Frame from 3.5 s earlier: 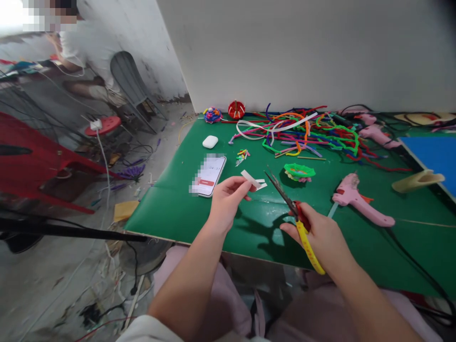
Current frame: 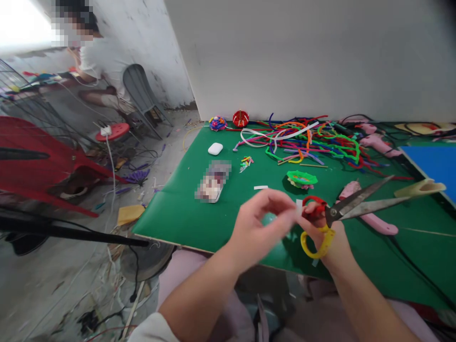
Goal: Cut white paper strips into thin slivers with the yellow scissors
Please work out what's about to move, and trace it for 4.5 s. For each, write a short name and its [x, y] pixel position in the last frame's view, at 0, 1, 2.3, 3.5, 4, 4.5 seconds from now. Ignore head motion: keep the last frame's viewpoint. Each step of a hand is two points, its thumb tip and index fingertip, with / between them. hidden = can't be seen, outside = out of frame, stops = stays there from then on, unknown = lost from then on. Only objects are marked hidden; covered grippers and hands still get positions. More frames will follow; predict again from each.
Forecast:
yellow and red scissors: [332, 215] [299, 225] [293, 228] stops
white paper strip: [299, 208] [264, 182] stops
left hand: [294, 219]/[295, 216] [266, 186]/[265, 190] [269, 192]/[267, 199] stops
right hand: [294, 216]/[305, 213] [300, 239]/[287, 237] [289, 249]/[291, 243] [282, 242]/[293, 243] stops

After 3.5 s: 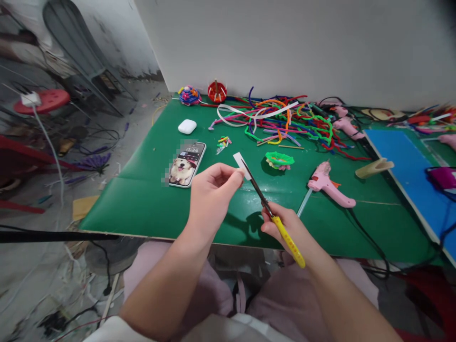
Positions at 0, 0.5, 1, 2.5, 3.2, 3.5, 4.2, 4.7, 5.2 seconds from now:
right hand: [257, 225]/[269, 224] [257, 224]/[268, 224] [257, 225]/[270, 225] [256, 224]/[269, 226] [255, 224]/[270, 227] [253, 224]/[270, 227] [255, 227]/[271, 228] [256, 224]/[265, 230] [269, 233]/[269, 230]

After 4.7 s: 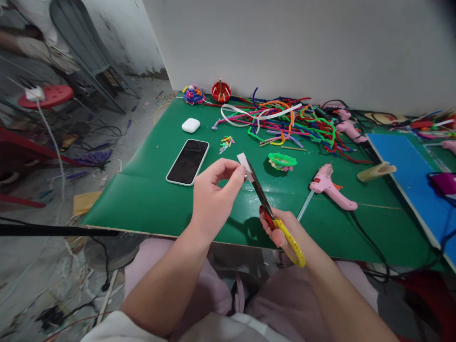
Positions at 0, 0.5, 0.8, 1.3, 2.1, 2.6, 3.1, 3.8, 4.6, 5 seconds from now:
yellow and red scissors: [270, 211] [270, 211] [270, 211] [270, 211] [269, 210] [269, 210] [269, 210] [268, 210] [267, 209] [259, 211]
white paper strip: [244, 165] [248, 167] [249, 169] [248, 169] [247, 170] [247, 170] [247, 170] [246, 170] [220, 157] [210, 153]
thin white paper sliver: hidden hidden hidden hidden hidden hidden hidden hidden [244, 173] [233, 182]
left hand: [244, 168]/[247, 175] [247, 171]/[249, 178] [248, 172]/[250, 179] [247, 172]/[250, 179] [245, 172]/[249, 179] [246, 172]/[248, 179] [247, 172]/[249, 179] [246, 171]/[248, 179] [219, 157]/[223, 163] [207, 152]/[211, 158]
right hand: [259, 224]/[267, 230] [272, 233]/[271, 230] [272, 232]/[272, 229] [267, 228]/[272, 229] [260, 227]/[270, 229] [256, 225]/[271, 231] [256, 225]/[271, 231] [255, 224]/[271, 231] [254, 219]/[271, 228] [250, 222]/[269, 223]

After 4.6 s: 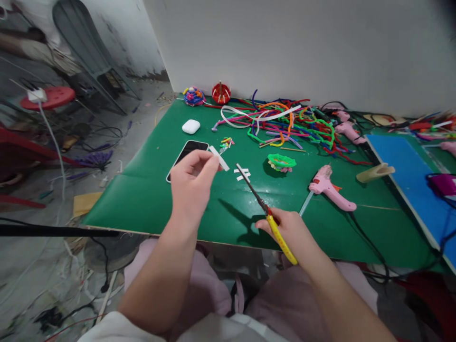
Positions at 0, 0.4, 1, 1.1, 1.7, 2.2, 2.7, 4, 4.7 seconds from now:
white paper strip: [219, 158] [209, 155] [210, 155] [210, 155] [228, 174] [211, 155] [228, 162] [232, 164] [231, 164]
thin white paper sliver: [243, 174] [232, 183] [233, 181] [233, 181] [232, 187] [232, 193] stops
left hand: [218, 158]/[221, 164] [206, 154]/[210, 159] [208, 153]/[211, 158] [210, 155]/[213, 159] [228, 173]/[226, 180] [210, 155]/[212, 160] [228, 164]/[230, 168] [233, 168]/[235, 174] [233, 168]/[234, 174]
right hand: [253, 220]/[270, 228] [249, 223]/[268, 224] [246, 234]/[268, 214] [247, 233]/[268, 213] [247, 229]/[267, 213] [254, 235]/[264, 222] [259, 237]/[263, 228] [258, 233]/[267, 231] [254, 229]/[269, 233]

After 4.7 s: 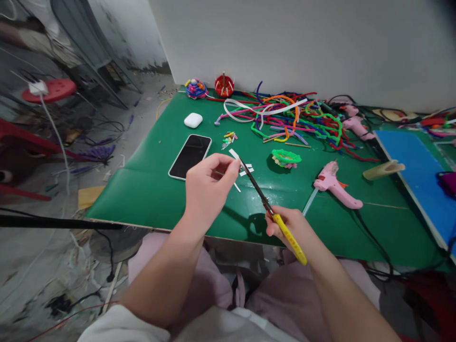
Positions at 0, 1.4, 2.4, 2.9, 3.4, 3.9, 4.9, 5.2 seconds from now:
left hand: [238, 162]/[239, 168] [239, 166]/[239, 170] [239, 167]/[240, 171] [239, 166]/[239, 170] [236, 165]/[238, 170] [234, 163]/[235, 169] [240, 168]/[241, 173] [243, 169]/[243, 174]
right hand: [258, 225]/[273, 229] [258, 226]/[273, 226] [257, 223]/[272, 227] [257, 223]/[272, 228] [256, 223]/[271, 227] [256, 224]/[272, 228] [262, 235]/[269, 228] [262, 232]/[271, 229]

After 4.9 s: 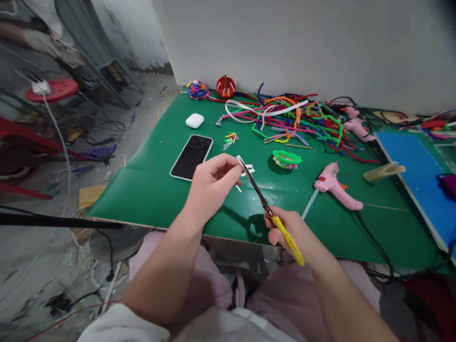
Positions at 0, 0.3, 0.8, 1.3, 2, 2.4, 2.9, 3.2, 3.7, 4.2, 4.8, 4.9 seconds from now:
yellow and red scissors: [268, 208] [267, 208] [268, 208] [268, 208] [268, 208] [268, 210] [268, 209] [268, 209] [272, 207] [290, 197] [341, 193] [338, 197]
white paper strip: [241, 163] [242, 164] [242, 164] [242, 164] [242, 165] [242, 165] [246, 168] [246, 169] [230, 170] [230, 188] hidden hidden
left hand: [242, 168]/[243, 173] [245, 170]/[245, 175] [245, 170]/[244, 174] [245, 169]/[245, 175] [245, 170]/[244, 175] [244, 170]/[244, 176] [247, 174]/[247, 179] [247, 174]/[247, 179] [231, 169]/[230, 174] [230, 184]/[227, 189] [244, 174]/[247, 173] [244, 174]/[251, 169]
right hand: [263, 235]/[270, 228] [263, 232]/[272, 229] [257, 227]/[273, 229] [259, 226]/[274, 230] [259, 225]/[274, 230] [257, 232]/[268, 231] [262, 232]/[270, 232] [262, 230]/[273, 232] [269, 226]/[274, 231] [319, 223]/[276, 227] [319, 224]/[303, 196] [309, 215]/[307, 196]

